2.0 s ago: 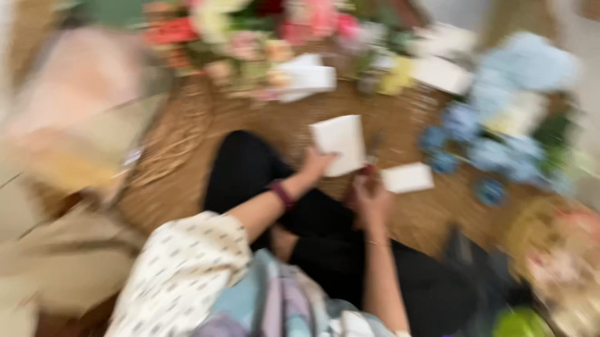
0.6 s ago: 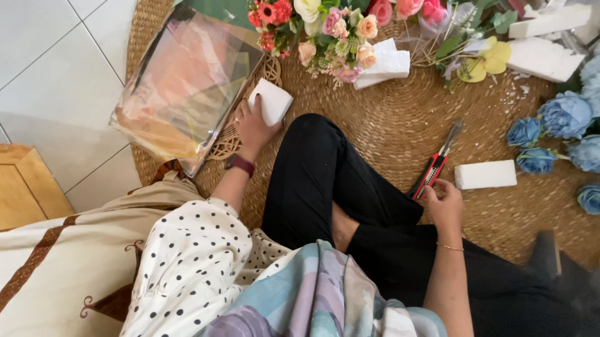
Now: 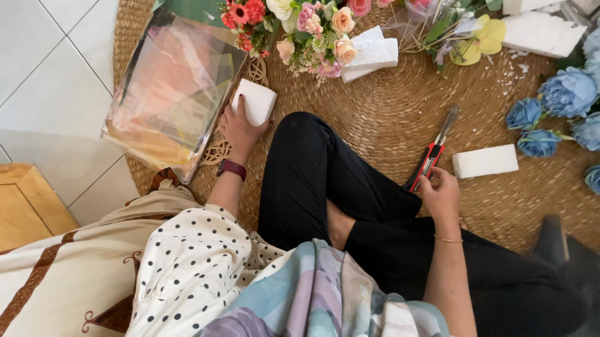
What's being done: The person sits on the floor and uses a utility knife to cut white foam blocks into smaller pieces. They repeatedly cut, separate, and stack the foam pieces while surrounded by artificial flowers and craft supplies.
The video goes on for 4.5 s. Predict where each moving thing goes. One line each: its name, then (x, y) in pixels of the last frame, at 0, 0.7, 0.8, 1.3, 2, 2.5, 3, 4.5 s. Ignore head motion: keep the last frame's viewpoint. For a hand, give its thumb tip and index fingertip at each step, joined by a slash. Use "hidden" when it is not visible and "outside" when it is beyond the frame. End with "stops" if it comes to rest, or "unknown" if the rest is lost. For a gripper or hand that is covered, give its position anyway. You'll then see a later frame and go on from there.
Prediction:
wide white foam block: (254, 102) (250, 106) (262, 99) (422, 108) (412, 155) (411, 153) (408, 149) (413, 151)
narrow white foam block: (485, 161) (485, 161) (485, 161) (485, 161) (485, 161) (488, 154) (478, 147) (428, 138)
red and black utility knife: (431, 158) (429, 155) (443, 162) (433, 152) (538, 182) (512, 188) stops
left hand: (274, 124)/(240, 95) (272, 128)/(237, 98) (280, 124)/(243, 98) (416, 147)/(412, 89) (395, 175)/(414, 137) (403, 163)/(400, 125) (399, 159)/(395, 122) (420, 165)/(405, 135)
right hand: (419, 181)/(431, 173) (417, 178)/(428, 169) (419, 181)/(432, 174) (410, 174)/(440, 161) (510, 174)/(520, 182) (480, 146)/(542, 142) (492, 150)/(516, 146) (431, 153)/(460, 137)

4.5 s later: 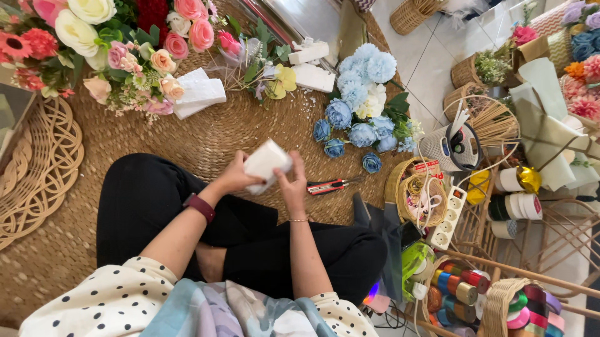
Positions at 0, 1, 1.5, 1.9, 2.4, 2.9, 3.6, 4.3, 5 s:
wide white foam block: (261, 175) (249, 150) (256, 155) (254, 154) (255, 159) (254, 160) (256, 153) (261, 165) (264, 165)
narrow white foam block: (269, 162) (258, 143) (267, 153) (265, 154) (264, 154) (262, 155) (256, 144) (266, 153) (261, 156)
left hand: (269, 186)/(251, 164) (270, 169)/(241, 155) (264, 158)/(251, 163) (264, 159)/(251, 157) (264, 160)/(253, 153) (265, 158)/(252, 153) (270, 165)/(249, 155) (272, 171)/(262, 149) (263, 165)/(251, 150)
right hand: (275, 174)/(290, 157) (253, 189)/(278, 153) (263, 174)/(277, 157) (266, 173)/(276, 157) (264, 172)/(277, 156) (262, 171)/(275, 156) (254, 176)/(270, 156) (263, 170)/(281, 150) (260, 169)/(280, 163)

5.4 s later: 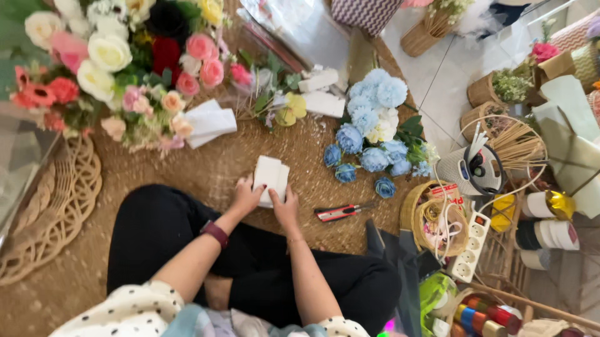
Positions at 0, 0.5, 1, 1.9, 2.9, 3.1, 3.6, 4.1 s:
wide white foam block: (274, 184) (272, 184) (271, 179) (271, 179) (265, 178) (255, 177) (269, 167) (271, 174)
narrow white foam block: (267, 176) (261, 175) (260, 170) (260, 170) (243, 170) (231, 170) (227, 170) (238, 172)
red and black utility knife: (341, 212) hidden hidden (330, 197) (320, 203) stops
left hand: (270, 183)/(254, 168) (255, 175)/(234, 166) (242, 175)/(230, 169) (241, 172)/(234, 161) (266, 186)/(239, 171) (257, 184)/(229, 169) (241, 172)/(225, 163) (249, 181)/(232, 162)

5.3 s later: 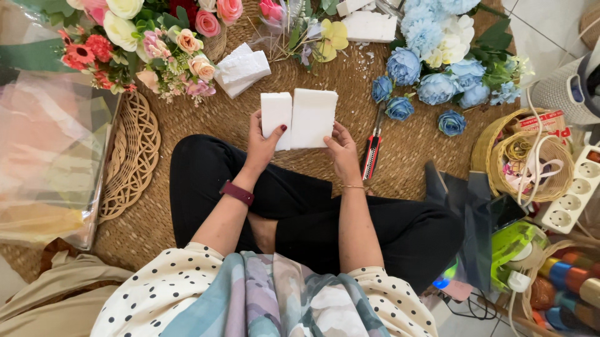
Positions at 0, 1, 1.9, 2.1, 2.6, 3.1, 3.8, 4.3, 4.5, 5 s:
wide white foam block: (313, 119) (318, 130) (316, 134) (320, 127) (313, 128) (313, 129) (319, 126) stops
narrow white foam block: (276, 119) (305, 124) (309, 124) (311, 124) (320, 130) (320, 134) (310, 125) stops
left hand: (286, 125)/(269, 110) (296, 125)/(294, 116) (295, 128)/(298, 116) (298, 128)/(302, 117) (294, 128)/(297, 117) (293, 130)/(297, 119) (293, 132)/(301, 118) (295, 136)/(303, 119) stops
right hand: (323, 140)/(332, 123) (311, 137)/(317, 132) (325, 137)/(337, 126) (299, 150)/(323, 122) (324, 153)/(336, 121) (333, 157)/(331, 126) (299, 152)/(326, 125) (302, 155)/(326, 127) stops

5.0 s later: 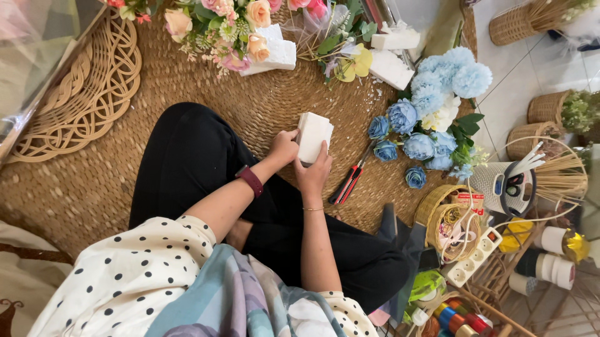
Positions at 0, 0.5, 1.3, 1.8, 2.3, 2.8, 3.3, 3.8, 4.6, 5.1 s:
wide white foam block: (322, 139) (321, 139) (318, 140) (317, 134) (314, 137) (307, 145) (313, 137) (315, 137) (320, 134) (323, 134)
narrow white foam block: (314, 138) (313, 137) (311, 131) (309, 121) (308, 122) (302, 128) (306, 120) (309, 122) (316, 119) (318, 119)
red and black utility knife: (351, 180) (351, 180) (351, 180) (351, 180) (357, 168) (338, 184) (361, 161) (324, 150) stops
sprig of two small blue roses: (382, 139) (382, 139) (382, 139) (382, 139) (382, 139) (382, 139) (389, 149) (402, 171) stops
left hand: (296, 143)/(306, 128) (313, 143)/(306, 130) (311, 147)/(315, 116) (313, 144)/(317, 109) (314, 145)/(315, 108) (308, 150)/(311, 113) (311, 146)/(314, 107) (315, 148)/(318, 106) (325, 144)/(326, 101) (327, 147)/(326, 104)
right hand: (295, 161)/(327, 143) (295, 160)/(326, 142) (306, 151)/(332, 143) (302, 146)/(326, 138) (346, 177)/(360, 179) (334, 178)/(334, 179) (346, 159)/(354, 159) (311, 151)/(323, 151) (318, 161)/(323, 157) (317, 158)/(327, 152)

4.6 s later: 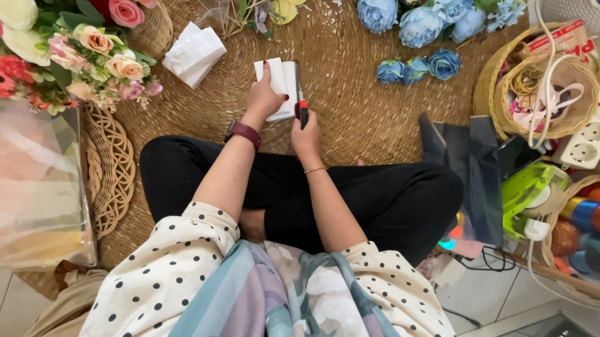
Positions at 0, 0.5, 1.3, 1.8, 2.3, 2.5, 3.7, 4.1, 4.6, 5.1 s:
red and black utility knife: (301, 106) (297, 102) (297, 100) (297, 102) (296, 100) (295, 100) (295, 100) (293, 96) (291, 91) (291, 92)
right hand: (297, 119)/(303, 112) (293, 117)/(303, 105) (293, 113)/(302, 117) (295, 118)/(306, 104) (294, 118)/(299, 94) (293, 118)/(299, 95) (295, 120)/(298, 97) (295, 118)/(297, 95) (295, 107)/(294, 82) (297, 107)/(294, 83)

